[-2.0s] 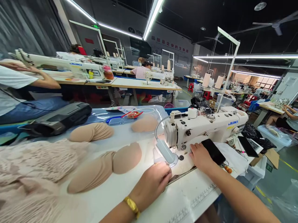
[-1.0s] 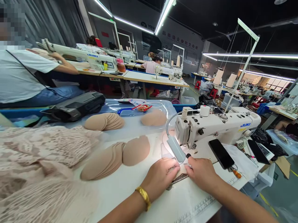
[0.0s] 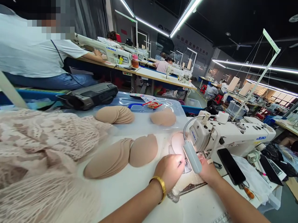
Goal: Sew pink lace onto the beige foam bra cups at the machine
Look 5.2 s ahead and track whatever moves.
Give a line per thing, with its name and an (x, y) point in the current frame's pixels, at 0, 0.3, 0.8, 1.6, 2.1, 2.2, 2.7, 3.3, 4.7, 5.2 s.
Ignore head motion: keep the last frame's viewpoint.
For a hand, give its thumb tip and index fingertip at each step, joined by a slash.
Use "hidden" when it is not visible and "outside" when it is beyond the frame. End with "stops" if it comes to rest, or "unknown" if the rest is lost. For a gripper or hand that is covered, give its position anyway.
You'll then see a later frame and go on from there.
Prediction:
metal thread snips: hidden hidden hidden (206, 163) (214, 163) stops
pink lace piece: hidden hidden hidden hidden outside outside outside outside outside (166, 194)
beige foam cup pad: hidden hidden hidden hidden hidden hidden hidden hidden (173, 216) (175, 184)
left hand: (180, 164)/(182, 170) (181, 163)/(183, 170) (181, 162)/(183, 170) (147, 189)/(149, 188) outside outside outside (121, 216)/outside (167, 212)/(157, 200) unknown
right hand: (186, 158)/(186, 165) (185, 158)/(185, 166) (184, 162)/(188, 165) (212, 168)/(210, 166) (192, 208)/(181, 205) (190, 214)/(173, 206) (181, 212)/(182, 219) (193, 213)/(184, 215) (182, 204)/(181, 196) unknown

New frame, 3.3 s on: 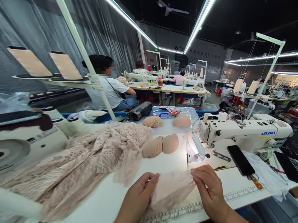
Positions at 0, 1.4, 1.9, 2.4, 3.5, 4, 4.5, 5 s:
pink lace piece: (172, 190) (184, 198) (183, 170) (183, 154) (180, 159) (183, 149) (183, 149) (181, 147)
beige foam cup pad: hidden (186, 180) (189, 165) (191, 156) hidden hidden hidden hidden
left hand: (159, 172)/(157, 186) (182, 175)/(177, 170) unknown

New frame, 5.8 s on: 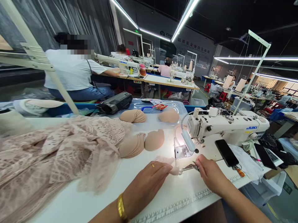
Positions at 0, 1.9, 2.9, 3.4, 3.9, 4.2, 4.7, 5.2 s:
metal thread snips: (195, 166) (212, 153) stops
pink lace piece: (168, 165) (170, 173) (173, 184) (177, 180) (178, 174) (189, 175) (194, 181) (195, 179)
beige foam cup pad: hidden (166, 199) (174, 189) (178, 184) (183, 178) (185, 175) (188, 172) (190, 169)
left hand: (164, 172)/(173, 171) (159, 179)/(165, 176) (172, 172)/(172, 167) (178, 167)/(178, 165) (185, 182)/(186, 181) (174, 189)/(176, 190) (178, 186)/(185, 183) (180, 184)/(188, 182)
right hand: (197, 162)/(197, 167) (181, 188)/(186, 163) (185, 180)/(189, 161) (188, 177)/(190, 161) unknown

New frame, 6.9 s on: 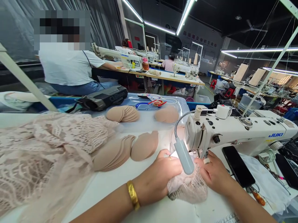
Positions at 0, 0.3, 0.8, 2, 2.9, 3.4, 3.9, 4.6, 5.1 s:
pink lace piece: (189, 183) (187, 178) (180, 176) (180, 171) (180, 168) stops
beige foam cup pad: hidden hidden hidden (183, 183) (180, 177) (179, 177) (180, 176) (181, 176) (182, 173)
left hand: (174, 183)/(178, 183) (175, 179)/(182, 179) unknown
right hand: (204, 167)/(195, 169) (204, 163)/(195, 161) (191, 179)/(188, 172) (196, 173)/(194, 180) (197, 168)/(191, 173) (197, 167)/(192, 171) (201, 162)/(194, 162) (200, 164)/(196, 164) (199, 167)/(195, 169)

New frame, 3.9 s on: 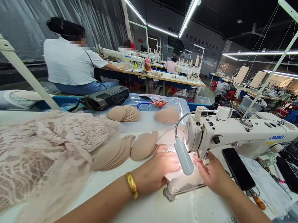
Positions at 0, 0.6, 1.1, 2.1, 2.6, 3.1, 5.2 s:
pink lace piece: (178, 169) (178, 170) (179, 168) (173, 156) (171, 143) (161, 156) hidden
beige foam cup pad: (179, 177) (180, 178) (181, 174) (173, 152) hidden hidden hidden
left hand: (174, 174)/(175, 178) (172, 174)/(173, 179) (170, 177)/(175, 179) (181, 177)/(177, 183) (162, 147)/(172, 143) (173, 172)/(172, 180) (73, 144)/(68, 140)
right hand: (200, 163)/(194, 164) (200, 165)/(195, 166) (199, 169)/(194, 171) (198, 174)/(195, 180) (197, 168)/(192, 172) (196, 169)/(193, 173) unknown

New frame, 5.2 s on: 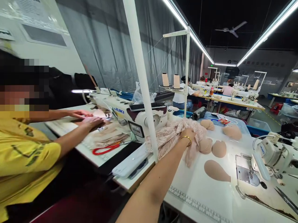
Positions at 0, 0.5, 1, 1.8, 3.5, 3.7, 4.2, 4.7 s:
metal thread snips: (285, 198) (282, 186) (249, 200) (273, 205) outside stops
pink lace piece: hidden hidden (226, 170) (230, 176) hidden hidden hidden hidden
pink lace piece: hidden hidden (196, 145) (200, 159) (238, 202) (240, 202) (241, 201) (244, 203)
beige foam cup pad: (217, 171) (217, 171) (217, 171) (217, 171) (217, 171) (221, 163) (228, 145) (228, 145)
beige foam cup pad: (205, 145) (205, 145) (205, 145) (205, 145) (205, 145) (205, 145) (209, 142) (237, 176)

